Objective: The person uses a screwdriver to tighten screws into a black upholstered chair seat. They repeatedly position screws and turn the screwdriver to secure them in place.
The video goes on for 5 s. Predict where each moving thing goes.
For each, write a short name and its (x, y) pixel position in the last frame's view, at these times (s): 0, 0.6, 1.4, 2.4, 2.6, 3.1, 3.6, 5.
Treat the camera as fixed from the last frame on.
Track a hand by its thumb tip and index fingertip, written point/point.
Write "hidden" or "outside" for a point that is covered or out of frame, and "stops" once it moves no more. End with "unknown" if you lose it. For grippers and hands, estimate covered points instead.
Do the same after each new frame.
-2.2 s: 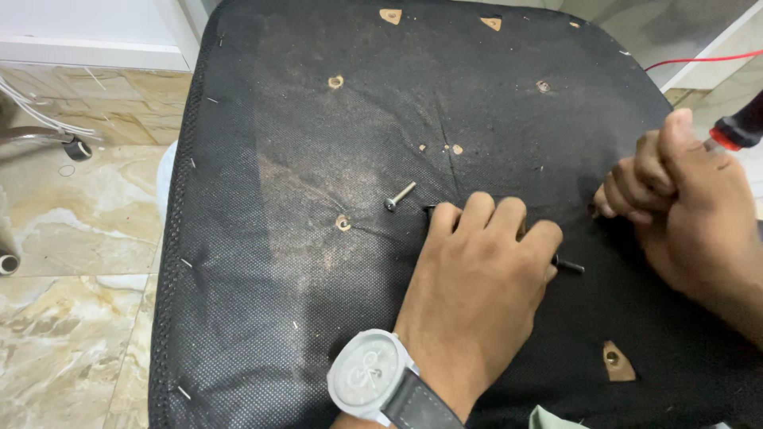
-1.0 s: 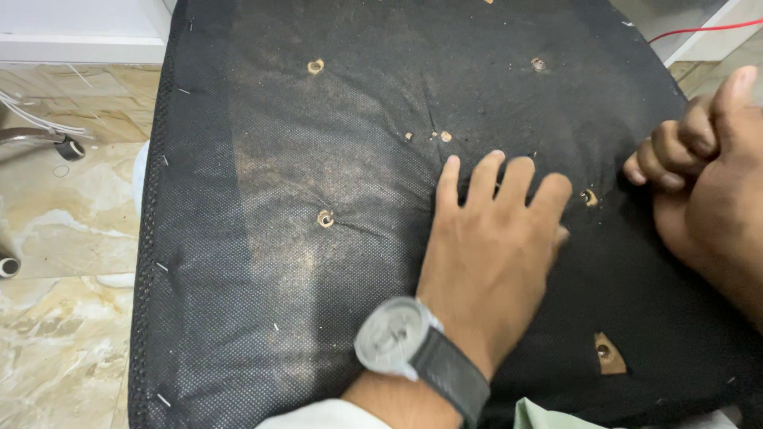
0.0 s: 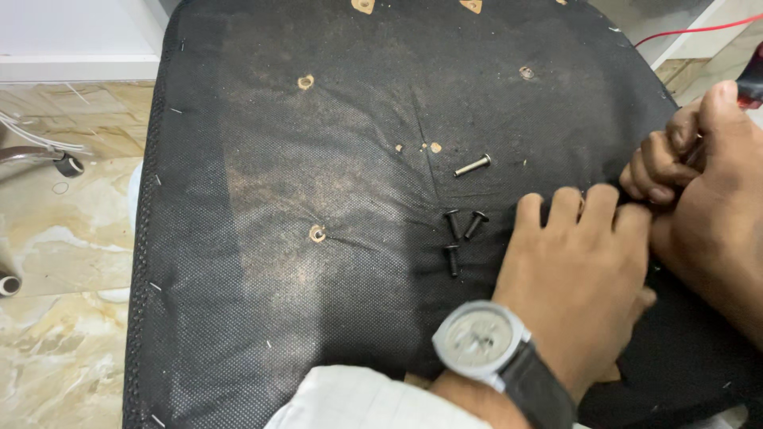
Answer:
red and black handled screwdriver: (742, 107) (751, 110) (758, 105) (710, 125) (710, 128) (724, 126) outside (745, 123)
black screw: (576, 211) (593, 152) (593, 196) (578, 196) (580, 198) (594, 198) (608, 192) (592, 199)
left hand: (644, 305)/(624, 239) (581, 162)/(576, 152) (597, 206)/(580, 202) (592, 204)/(573, 198) (593, 206)/(576, 197) (598, 207)/(590, 198) (598, 209)/(601, 174) (607, 209)/(595, 197)
right hand: (728, 89)/(686, 141) (747, 87)/(687, 152) (752, 94)/(687, 157) (683, 126)/(639, 165) (683, 129)/(637, 162) (696, 120)/(649, 168) (732, 107)/(677, 162) (706, 136)/(662, 167)

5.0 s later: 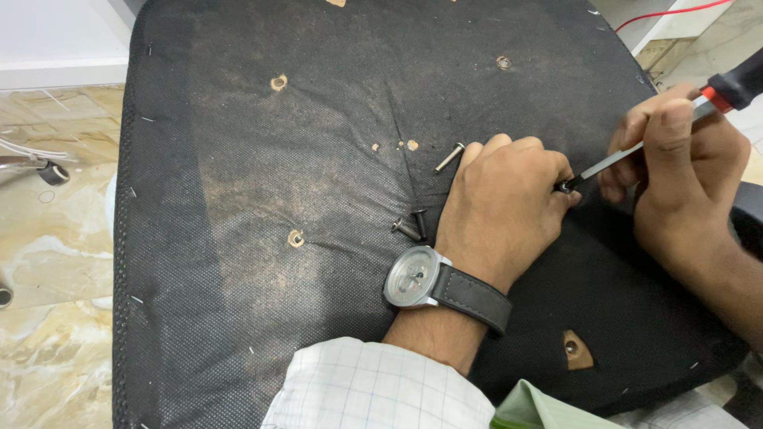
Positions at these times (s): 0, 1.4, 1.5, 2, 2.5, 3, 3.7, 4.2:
red and black handled screwdriver: (705, 105) (660, 91) (653, 89) (639, 119) (646, 105) (643, 77) (654, 90) (644, 112)
left hand: (578, 195)/(566, 184) (584, 190)/(554, 181) (583, 191)/(548, 183) (570, 192)/(554, 185) (574, 193)/(556, 188) (587, 180)/(551, 181) (583, 182)/(553, 179) (568, 185)/(556, 175)
right hand: (667, 118)/(630, 151) (620, 124)/(597, 117) (621, 126)/(598, 121) (591, 147)/(605, 133) (603, 137)/(618, 128) (608, 119)/(608, 85) (623, 133)/(609, 116) (598, 147)/(605, 131)

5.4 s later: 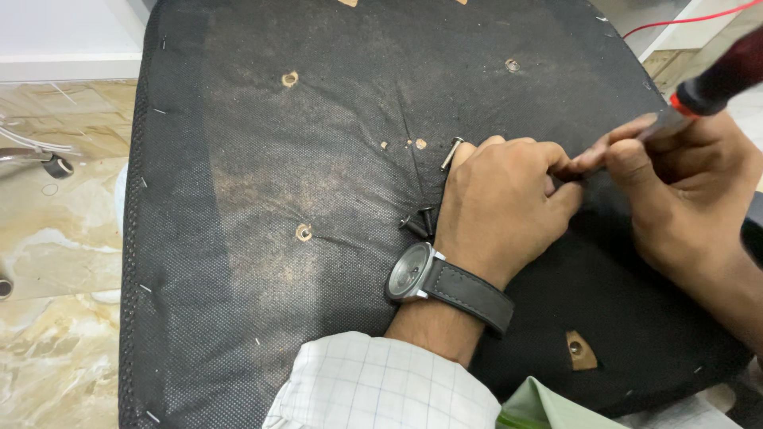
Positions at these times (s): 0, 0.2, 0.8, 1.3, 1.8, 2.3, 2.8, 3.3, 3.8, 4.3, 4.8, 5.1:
left hand: (584, 188)/(568, 175) (582, 188)/(566, 178) (590, 194)/(562, 188) (597, 193)/(562, 189) (598, 191)/(573, 188) (595, 191)/(568, 192) (591, 194)/(568, 192) (589, 188)/(564, 184) (591, 189)/(568, 183) (589, 188)/(566, 184) (584, 189)/(569, 177) (585, 192)/(571, 177)
right hand: (613, 145)/(609, 142) (607, 147)/(610, 141) (619, 149)/(622, 144) (628, 141)/(623, 135) (627, 144)/(627, 137) (643, 136)/(625, 129) (627, 140)/(616, 134) (620, 146)/(608, 135) (622, 142)/(616, 134) (620, 143)/(616, 129) (617, 150)/(616, 136) (619, 147)/(616, 139)

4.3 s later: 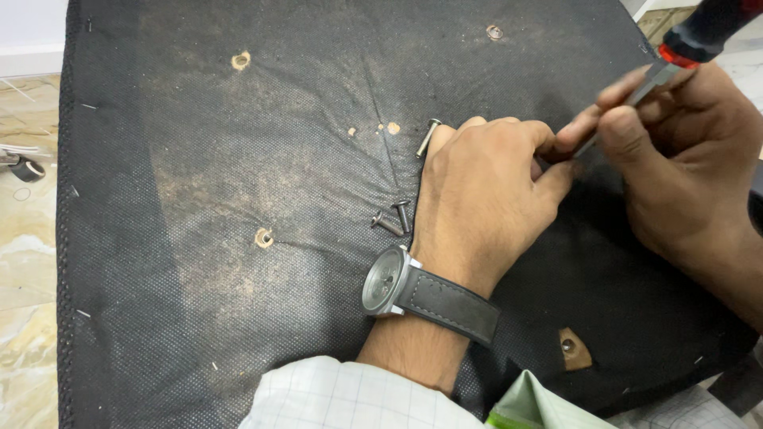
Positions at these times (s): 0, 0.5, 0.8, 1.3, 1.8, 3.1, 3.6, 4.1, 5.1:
red and black handled screwdriver: (665, 69) (658, 85) (659, 83) (654, 72) (660, 69) (662, 87) (660, 92) (663, 84) (624, 77)
right hand: (609, 114)/(604, 99) (606, 123)/(604, 108) (607, 119)/(604, 111) (618, 109)/(602, 100) (624, 112)/(599, 101) (607, 115)/(613, 99) (599, 118)/(596, 123) (618, 113)/(604, 106) (602, 116)/(587, 102)

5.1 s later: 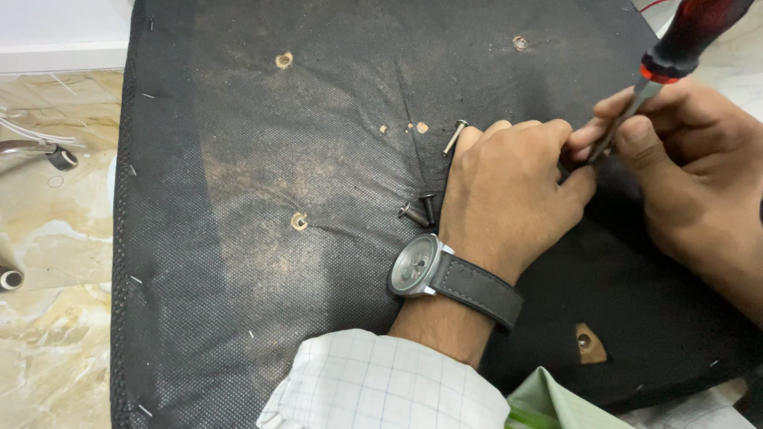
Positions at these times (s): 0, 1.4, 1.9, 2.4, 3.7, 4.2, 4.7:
red and black handled screwdriver: (649, 87) (667, 98) (662, 101) (669, 93) (661, 94) (648, 92) (642, 95)
right hand: (624, 124)/(611, 111) (607, 127)/(605, 128) (607, 127)/(612, 127) (612, 125)/(617, 119) (641, 125)/(616, 115) (629, 125)/(612, 120) (624, 127)/(609, 120)

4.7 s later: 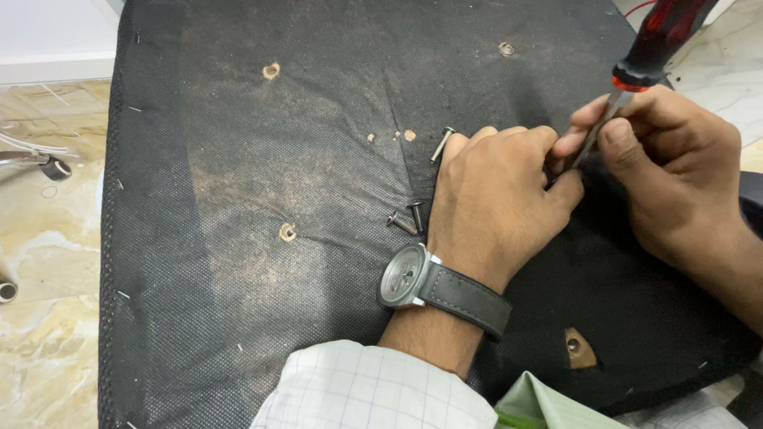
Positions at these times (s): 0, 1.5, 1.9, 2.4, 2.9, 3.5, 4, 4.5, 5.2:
red and black handled screwdriver: (621, 97) (637, 90) (635, 91) (631, 92) (619, 103) (624, 103) (619, 101) stops
right hand: (605, 128)/(591, 122) (638, 107)/(596, 121) (636, 113)/(596, 117) (617, 119)/(594, 112) (601, 134)/(591, 123) (609, 129)/(592, 128) stops

